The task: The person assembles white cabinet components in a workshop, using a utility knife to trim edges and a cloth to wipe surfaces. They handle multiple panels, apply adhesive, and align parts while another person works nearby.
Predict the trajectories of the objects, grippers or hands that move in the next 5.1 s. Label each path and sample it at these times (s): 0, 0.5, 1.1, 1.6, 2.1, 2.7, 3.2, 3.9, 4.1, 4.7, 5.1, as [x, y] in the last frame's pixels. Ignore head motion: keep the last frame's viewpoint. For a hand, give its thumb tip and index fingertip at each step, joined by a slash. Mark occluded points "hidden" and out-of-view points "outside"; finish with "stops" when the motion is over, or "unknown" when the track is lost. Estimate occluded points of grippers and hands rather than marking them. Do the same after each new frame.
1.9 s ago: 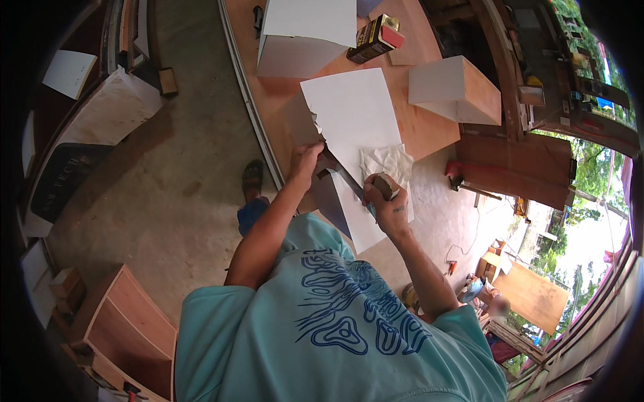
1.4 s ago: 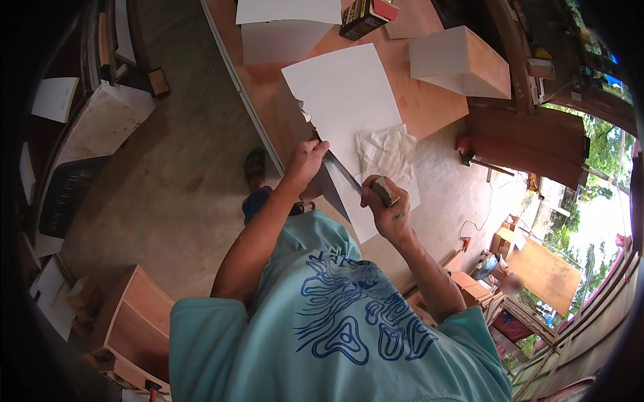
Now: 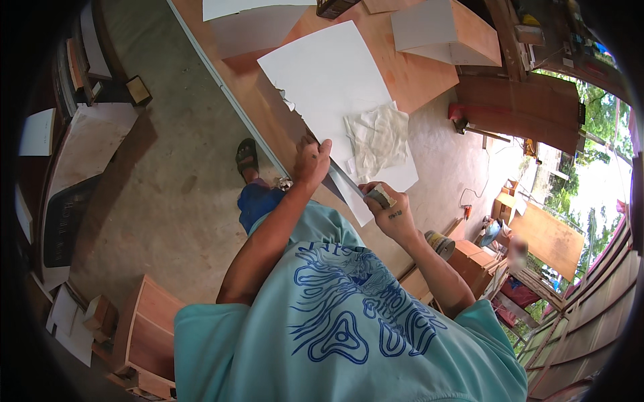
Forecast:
metal try square: [353, 186] [361, 201] [358, 196] [359, 187] [354, 187] [363, 203] [363, 204] [364, 256] [381, 248] [371, 186] [332, 126]
left hand: [329, 141]/[319, 154] [337, 159]/[326, 169] [333, 147]/[328, 155] [332, 135]/[324, 144] [333, 136]/[325, 142] [339, 146]/[329, 153] [340, 145]/[327, 158] [339, 236]/[341, 236] [352, 229]/[347, 229] [379, 197]/[355, 182] [350, 149]/[327, 143]
right hand: [366, 198]/[364, 191] [375, 214]/[373, 207] [373, 213]/[372, 206] [375, 206]/[374, 198] [371, 207]/[370, 202] [376, 219]/[374, 213] [374, 220]/[374, 214] [417, 254]/[388, 245] [410, 279]/[395, 250] [384, 211]/[387, 192] [347, 148]/[343, 115]

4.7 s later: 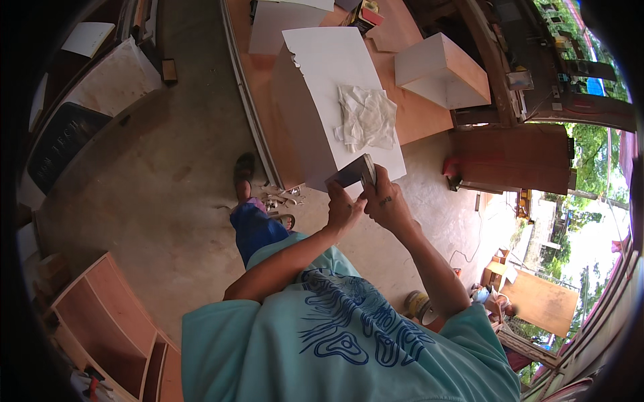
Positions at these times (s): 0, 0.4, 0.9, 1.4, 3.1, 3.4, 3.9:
metal try square: [356, 171] [327, 110] [324, 111] [333, 119] [322, 98] [323, 78] [310, 80]
left hand: [364, 194]/[340, 177] [340, 145]/[320, 141] [348, 146]/[329, 141] [350, 158]/[322, 142] [341, 138]/[324, 131] [338, 127]/[314, 110] [335, 117]/[320, 110]
right hand: [367, 188]/[371, 168] [336, 113]/[337, 88] [330, 104]/[325, 85] [340, 115]/[335, 88] [326, 87]/[322, 68] [324, 63]/[323, 51] [316, 68]/[312, 55]

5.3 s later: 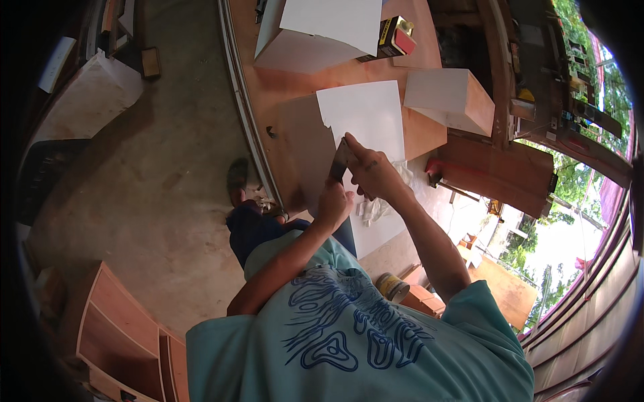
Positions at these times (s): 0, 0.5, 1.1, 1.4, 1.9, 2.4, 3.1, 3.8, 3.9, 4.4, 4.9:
metal try square: [341, 157] [351, 138] [335, 137] [345, 118] [342, 107] [329, 100] [348, 117] [327, 100] [331, 100] [336, 166] [350, 137]
left hand: [350, 192]/[340, 180] [355, 179]/[337, 162] [353, 176]/[336, 163] [353, 159]/[328, 142] [345, 149]/[330, 137] [344, 138]/[327, 131] [350, 157]/[325, 136] [343, 138]/[320, 125] [319, 127]/[310, 117] [273, 103]/[289, 101] [331, 102]/[327, 97]
right hand: [356, 159]/[351, 136] [362, 144]/[358, 118] [350, 136]/[343, 115] [358, 120]/[355, 96] [359, 106]/[349, 82] [343, 88]/[332, 75] [363, 112]/[358, 89] [343, 104]/[335, 82] [354, 117]/[345, 88] [384, 173]/[397, 126] [362, 125]/[360, 124]

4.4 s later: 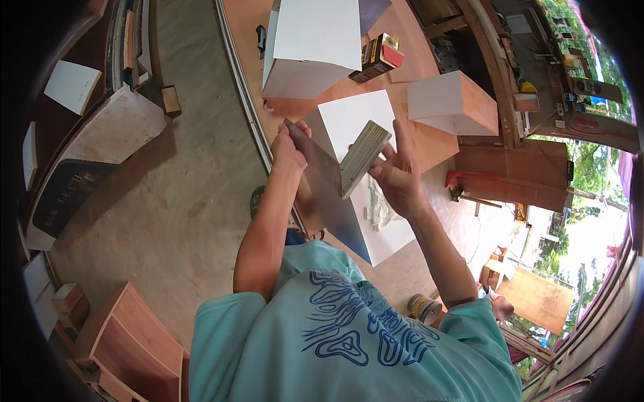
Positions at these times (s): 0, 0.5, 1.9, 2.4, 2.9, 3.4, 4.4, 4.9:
metal try square: [337, 173] [349, 147] [357, 190] [358, 204] [350, 272] [351, 284] [380, 269] [355, 180]
left hand: [280, 126]/[294, 123] [330, 118]/[327, 116] [350, 161]/[331, 148] [350, 176]/[331, 163] [339, 147]/[321, 135] [355, 201]/[340, 179] [356, 274]/[352, 277] [335, 143]/[315, 132]
right hand: [372, 165]/[380, 123] [353, 131]/[351, 131] [369, 184]/[367, 184] [369, 198]/[368, 199] [355, 280]/[355, 275] [355, 293]/[355, 288] [404, 262]/[401, 257] [366, 175]/[364, 173]

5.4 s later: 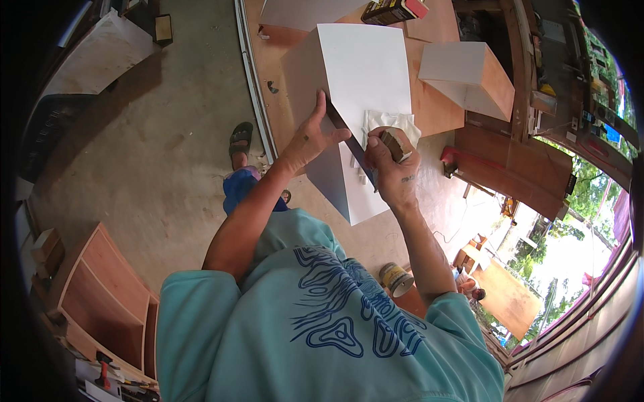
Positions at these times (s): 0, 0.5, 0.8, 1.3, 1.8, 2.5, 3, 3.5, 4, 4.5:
metal try square: [361, 158] [351, 192] [350, 218] [279, 185] [186, 222] [170, 185] [178, 173] [356, 236] [376, 208] [359, 181]
white cloth rag: [394, 134] [394, 134] [394, 134] [386, 144] [353, 144] [355, 137] outside [383, 104] stops
right hand: [371, 142]/[369, 141] [362, 188]/[361, 187] [358, 213]/[357, 213] [383, 150]/[392, 129] [331, 157]/[347, 134] [336, 147]/[348, 121] outside [390, 239]/[392, 210] [387, 244]/[383, 230] [372, 203]/[373, 170]

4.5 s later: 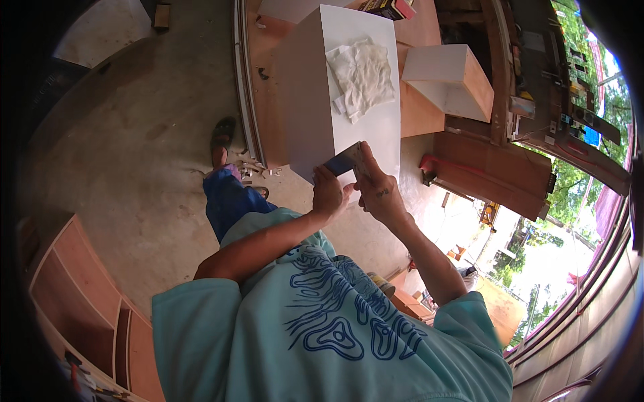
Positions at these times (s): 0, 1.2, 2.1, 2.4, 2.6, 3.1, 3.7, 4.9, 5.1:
metal try square: [347, 160] [368, 11] [434, 158] [348, 111] [337, 75] [327, 58] [338, 38] [330, 42] [323, 15]
left hand: [357, 187]/[323, 165] [338, 123]/[313, 92] [332, 95]/[335, 68] [305, 131]/[295, 99] [344, 120]/[314, 93] [353, 104]/[317, 82] [345, 95]/[316, 65] [343, 95]/[316, 66] [329, 61]/[300, 47]
right hand: [363, 176]/[364, 141] [393, 31]/[407, 12] [439, 195]/[463, 183] [376, 132]/[391, 93] [357, 84]/[359, 51] [346, 51]/[343, 33] [351, 31]/[349, 14] [343, 29]/[343, 17] [344, 6]/outside

